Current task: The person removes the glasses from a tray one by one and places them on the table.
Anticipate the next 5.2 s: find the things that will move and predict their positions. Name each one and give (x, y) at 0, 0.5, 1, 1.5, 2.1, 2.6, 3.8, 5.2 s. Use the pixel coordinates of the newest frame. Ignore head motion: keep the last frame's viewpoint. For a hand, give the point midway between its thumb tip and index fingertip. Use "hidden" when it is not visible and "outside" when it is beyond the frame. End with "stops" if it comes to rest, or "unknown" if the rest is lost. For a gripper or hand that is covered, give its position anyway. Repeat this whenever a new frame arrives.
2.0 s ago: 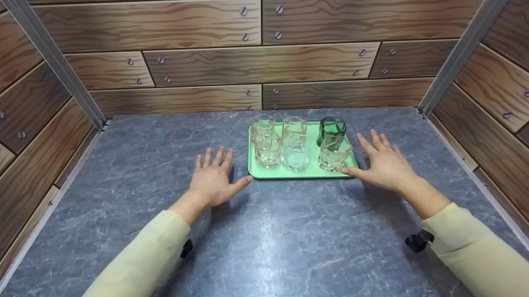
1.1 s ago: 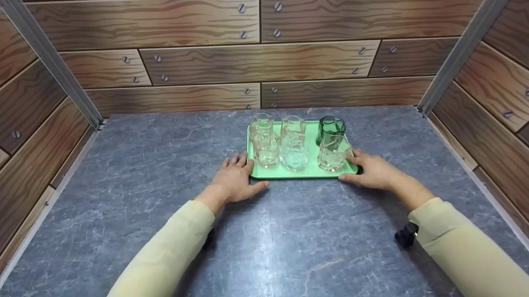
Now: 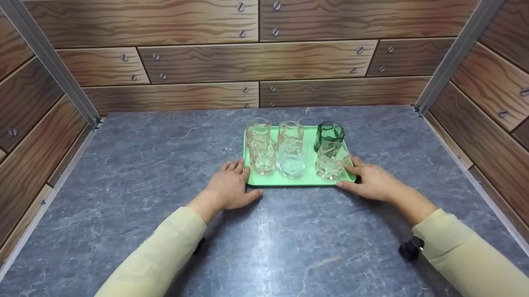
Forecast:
green plastic tray: (298, 156) (296, 164) (294, 175) (294, 182) stops
pale pink glass: (263, 158) (260, 167) (257, 178) (255, 186) (255, 187) (255, 187) (254, 186) (253, 192)
pale pink glass: (259, 135) (256, 143) (252, 152) (250, 158) stops
clear bluish glass: (291, 159) (290, 168) (287, 180) (287, 188) stops
left hand: (263, 181) (260, 192) (256, 205) (254, 214) (253, 216) (249, 200) (265, 183) (265, 184)
right hand: (346, 175) (347, 185) (347, 197) (348, 205) stops

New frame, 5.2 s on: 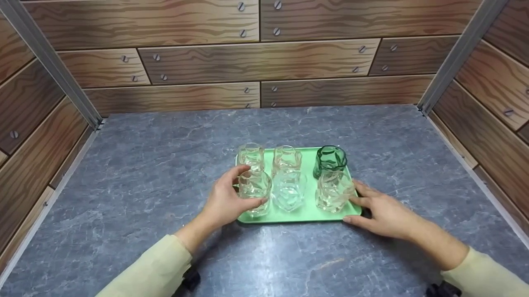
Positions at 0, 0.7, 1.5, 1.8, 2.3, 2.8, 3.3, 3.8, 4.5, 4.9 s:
pale pink glass: (255, 193) (214, 165) (199, 139) (204, 143) (209, 146) stops
left hand: (267, 186) (226, 161) (211, 136) (215, 140) (219, 142) (220, 143) (221, 143) (216, 137) (248, 141) (256, 152)

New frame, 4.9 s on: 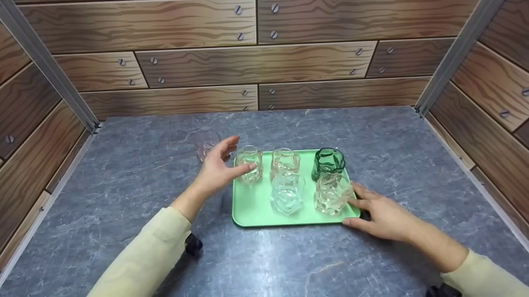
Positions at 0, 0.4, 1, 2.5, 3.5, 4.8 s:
pale pink glass: (249, 164) (249, 164) (248, 165) (250, 167) (225, 167) (189, 173)
left hand: (255, 155) (256, 158) (259, 160) (262, 160) (237, 161) (202, 168)

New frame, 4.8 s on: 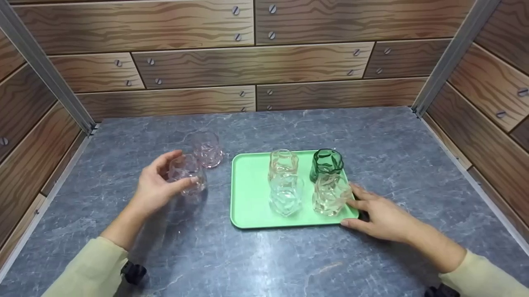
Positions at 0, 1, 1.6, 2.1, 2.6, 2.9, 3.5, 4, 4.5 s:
pale pink glass: (187, 175) (169, 152) (172, 154) stops
left hand: (200, 169) (180, 147) (183, 149) (184, 149) (184, 150) (183, 150) (177, 146) (180, 137) (215, 144)

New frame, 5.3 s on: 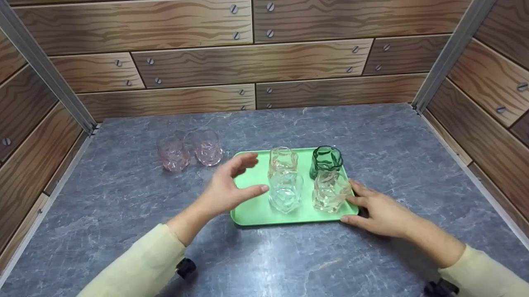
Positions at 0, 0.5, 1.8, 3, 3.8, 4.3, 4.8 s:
clear bluish glass: (286, 191) (286, 191) (293, 195) (297, 193) (297, 194) (287, 191) (255, 172)
left hand: (270, 174) (283, 185) (299, 191) (307, 189) (307, 188) (297, 184) (265, 168)

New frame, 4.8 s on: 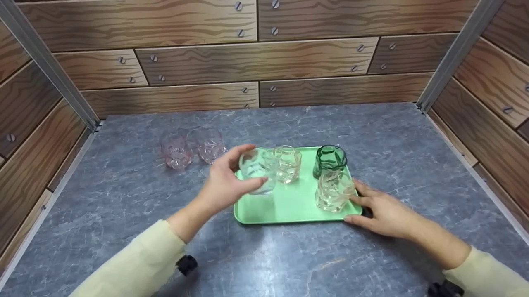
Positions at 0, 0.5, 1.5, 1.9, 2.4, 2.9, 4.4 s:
clear bluish glass: (258, 171) (226, 162) (211, 171) (210, 174) stops
left hand: (269, 167) (238, 158) (221, 166) (221, 168) stops

